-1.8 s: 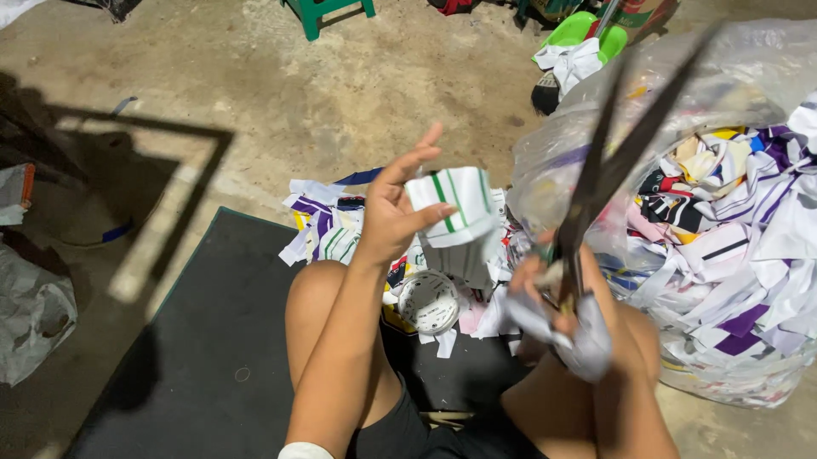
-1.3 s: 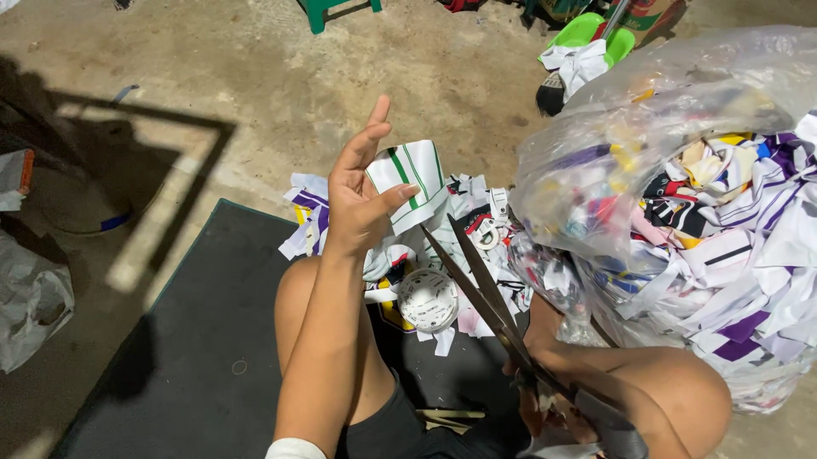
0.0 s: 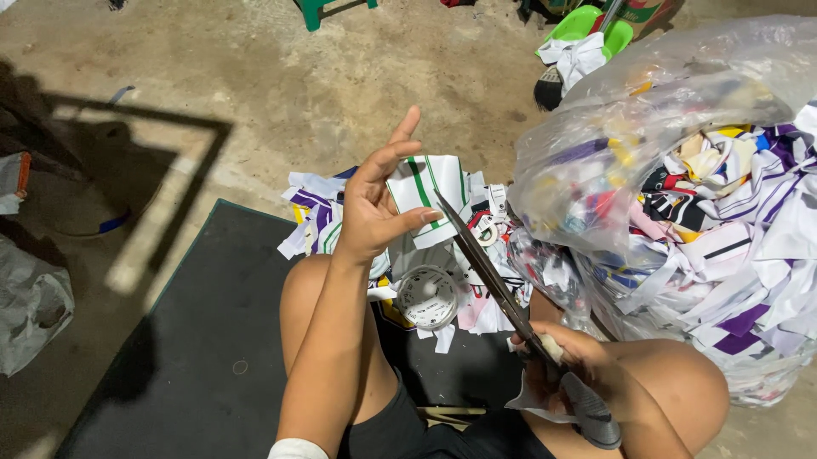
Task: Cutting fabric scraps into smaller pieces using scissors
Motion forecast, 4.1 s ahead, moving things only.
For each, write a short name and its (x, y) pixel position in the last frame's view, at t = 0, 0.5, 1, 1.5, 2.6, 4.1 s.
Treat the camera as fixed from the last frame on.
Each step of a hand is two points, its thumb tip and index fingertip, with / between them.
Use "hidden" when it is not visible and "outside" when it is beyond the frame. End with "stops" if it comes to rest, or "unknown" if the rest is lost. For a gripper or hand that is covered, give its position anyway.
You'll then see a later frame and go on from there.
large scissors with cloth-wrapped handles: (521, 324) (521, 320) (518, 317) (517, 314) (515, 311) (517, 307)
left hand: (439, 210)/(422, 152) (447, 217)/(430, 152) (449, 215)/(430, 150) (450, 210)/(427, 143) (451, 208)/(416, 122) (455, 213)/(423, 124)
right hand: (529, 361)/(510, 339) (545, 402)/(512, 342) (538, 397)/(511, 339) (533, 373)/(510, 337) (529, 368)/(517, 342) (527, 385)/(516, 341)

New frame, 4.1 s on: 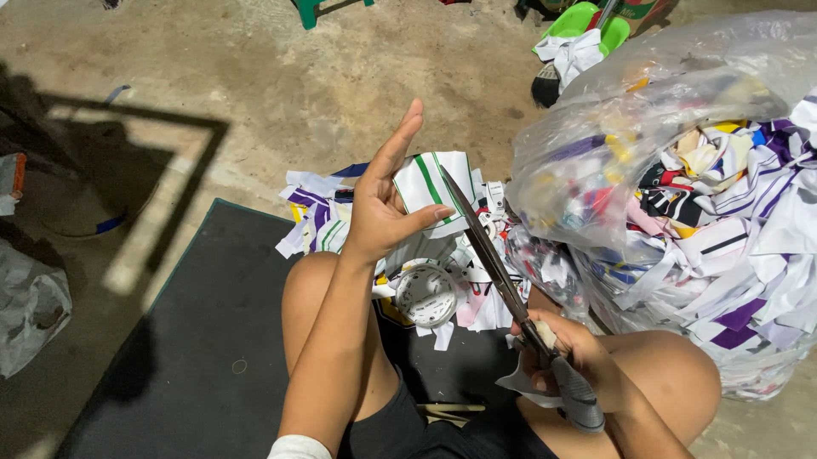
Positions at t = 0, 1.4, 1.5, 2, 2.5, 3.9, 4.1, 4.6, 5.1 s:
large scissors with cloth-wrapped handles: (514, 303) (512, 302) (512, 302) (512, 301) (512, 300) (606, 180) (582, 175) (541, 185) (540, 177)
white fabric with green stripes: (434, 193) (435, 191) (435, 191) (434, 190) (435, 189) (526, 220) (519, 227) (473, 207) (465, 223)
left hand: (452, 209)/(419, 120) (450, 207)/(413, 117) (451, 208)/(413, 117) (450, 207)/(412, 115) (450, 207)/(412, 115) (470, 199)/(472, 216) (466, 194)/(497, 236) (456, 194)/(453, 189) (460, 210)/(428, 202)
right hand: (526, 381)/(514, 337) (525, 365)/(513, 338) (528, 365)/(512, 335) (522, 365)/(511, 335) (517, 366)/(511, 334) (534, 196)/(561, 193) (516, 207)/(541, 204) (497, 224)/(522, 213) (491, 221)/(519, 216)

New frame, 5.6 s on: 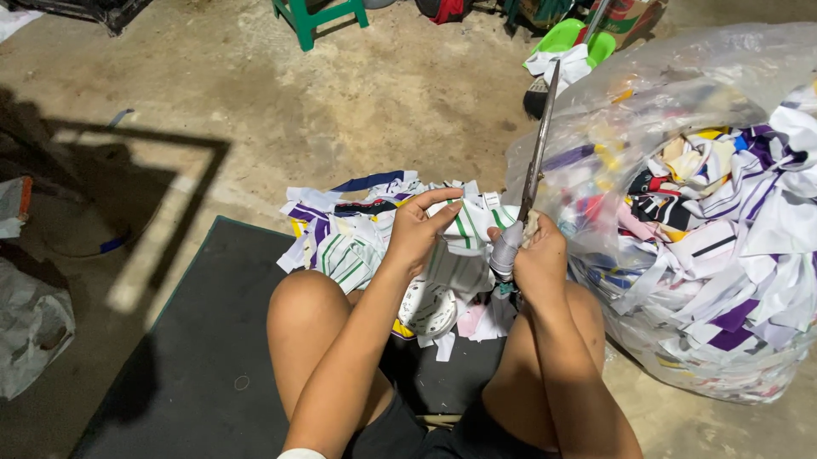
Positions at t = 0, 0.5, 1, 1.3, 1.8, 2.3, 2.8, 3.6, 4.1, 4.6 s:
large scissors with cloth-wrapped handles: (531, 185) (547, 177) (562, 167) (549, 165) (625, 207) (558, 231) (510, 344) (498, 320) (499, 309) (498, 307)
white fabric with green stripes: (467, 229) (446, 219) (469, 246) (471, 249) (485, 252) (429, 205) (404, 191) (427, 199) (441, 203) (437, 200)
left hand: (460, 202)/(458, 187) (460, 187)/(464, 174) (492, 260)/(495, 221) (498, 262)/(500, 224) (510, 284)/(515, 240) (434, 207)/(423, 160) (412, 216)/(389, 151) (435, 232)/(417, 165) (449, 238)/(431, 169) (445, 230)/(423, 160)
right hand: (485, 231)/(512, 225) (508, 237)/(526, 218) (510, 230)/(553, 187) (511, 230)/(551, 188) (520, 244)/(572, 200) (537, 331)/(516, 266) (509, 337)/(488, 344) (518, 387)/(495, 327) (529, 384)/(509, 320) (524, 393)/(512, 320)

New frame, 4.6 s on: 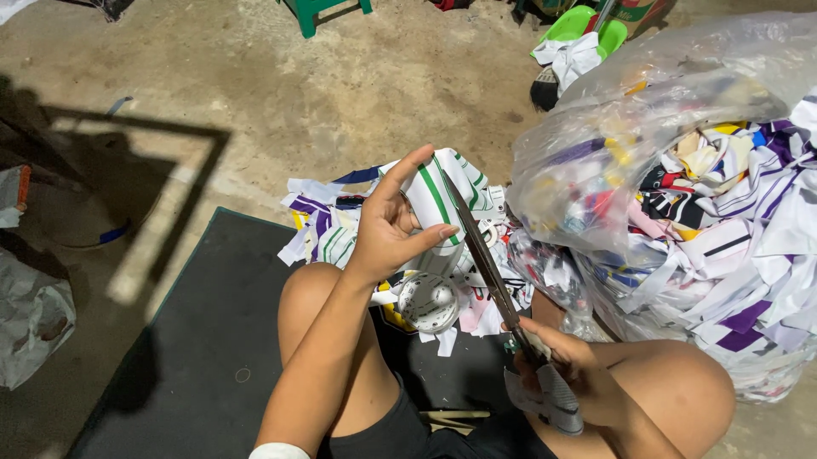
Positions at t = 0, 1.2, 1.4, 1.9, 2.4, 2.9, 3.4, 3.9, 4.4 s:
large scissors with cloth-wrapped handles: (504, 306) (505, 306) (505, 306) (504, 306) (505, 308) (519, 318) (564, 277) (541, 268) (537, 261)
white fabric with green stripes: (443, 195) (439, 195) (438, 194) (437, 192) (437, 193) (425, 186) (430, 225) (428, 233) (431, 253)
left hand: (451, 228)/(429, 153) (450, 228)/(425, 149) (449, 229)/(424, 148) (448, 225)/(421, 147) (448, 226)/(421, 144) (430, 208)/(394, 129) (419, 218)/(417, 187) (398, 214)/(411, 193) (397, 221)/(405, 194)
right hand: (531, 396)/(518, 320) (534, 379)/(512, 320) (537, 375)/(515, 321) (535, 382)/(512, 320) (529, 383)/(512, 325) (553, 373)/(519, 341) (574, 345)/(550, 297) (560, 338)/(534, 296) (523, 322)/(528, 289)

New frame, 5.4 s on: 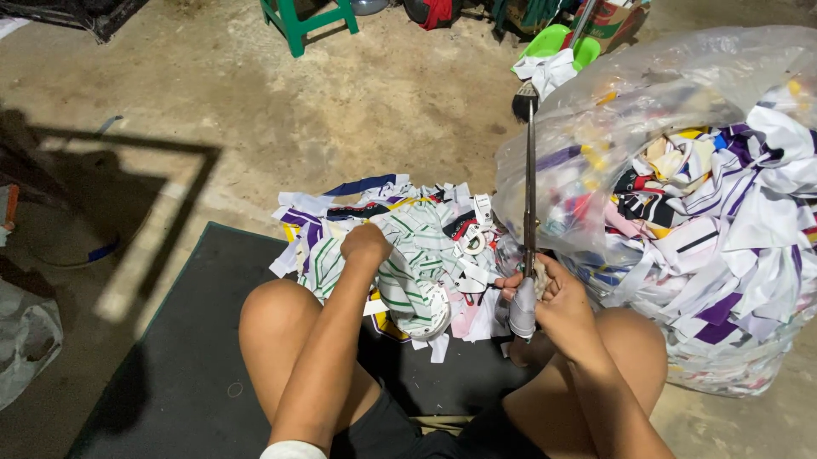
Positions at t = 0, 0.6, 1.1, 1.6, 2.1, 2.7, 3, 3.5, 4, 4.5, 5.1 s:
large scissors with cloth-wrapped handles: (530, 232) (517, 263) (490, 312) (486, 303) (488, 298) (489, 295) (485, 292) (486, 289) (485, 285) stops
white fabric with green stripes: (411, 261) (414, 207) (392, 189) (390, 185) (392, 182) (409, 188) (403, 183) (415, 186) (409, 184) stops
left hand: (385, 248)/(371, 245) (406, 184)/(398, 186) (395, 185)/(382, 157) (400, 189)/(384, 165) (409, 200)/(391, 165) (424, 218)/(401, 169) (413, 200)/(402, 163) (416, 200)/(416, 173) (414, 196)/(393, 211) (420, 208)/(416, 185) (419, 209)/(391, 220)
right hand: (499, 293)/(524, 255) (541, 301)/(499, 278) (516, 363)/(485, 333) (513, 362)/(492, 317) (509, 360)/(484, 319) (513, 363)/(493, 308) (505, 356)/(483, 309) (502, 357)/(489, 303) (499, 343)/(484, 305) (498, 352)/(485, 305) (497, 340)/(486, 302)

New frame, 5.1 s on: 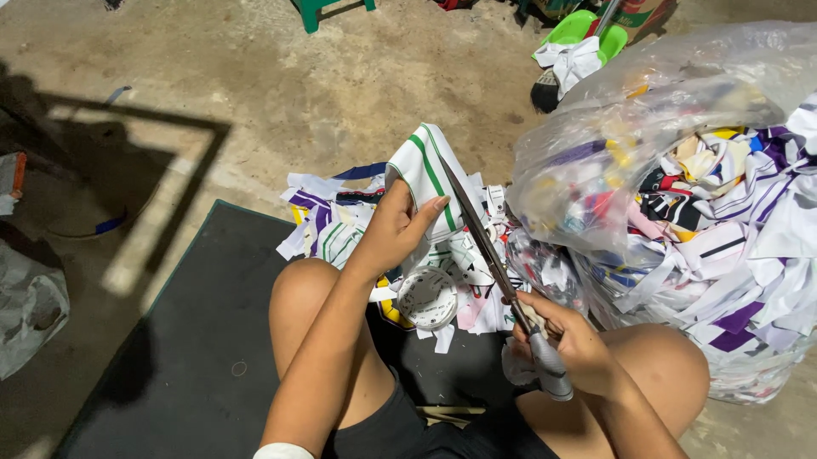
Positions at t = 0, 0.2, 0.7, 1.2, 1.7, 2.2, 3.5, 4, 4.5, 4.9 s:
large scissors with cloth-wrapped handles: (503, 280) (503, 281) (504, 281) (504, 282) (504, 281) (504, 282) (553, 259) (530, 193) (548, 161) (532, 164)
white fabric with green stripes: (426, 179) (426, 179) (425, 179) (424, 178) (423, 177) (421, 178) (427, 177) (445, 220) (482, 209) (485, 194)
left hand: (440, 202)/(410, 212) (439, 201)/(417, 208) (438, 200)/(430, 194) (437, 198)/(428, 195) (437, 199)/(423, 200) (436, 200)/(430, 186) (421, 189)/(424, 159) (457, 188)/(448, 215) (477, 180)/(485, 184) (481, 174)/(478, 172)
right hand: (513, 341)/(503, 301) (514, 342)/(502, 302) (512, 343)/(503, 304) (517, 341)/(508, 303) (515, 343)/(509, 306) (512, 345)/(508, 304) (551, 347)/(559, 271) (497, 254)/(537, 207) (496, 211)/(548, 190) (493, 217)/(541, 194)

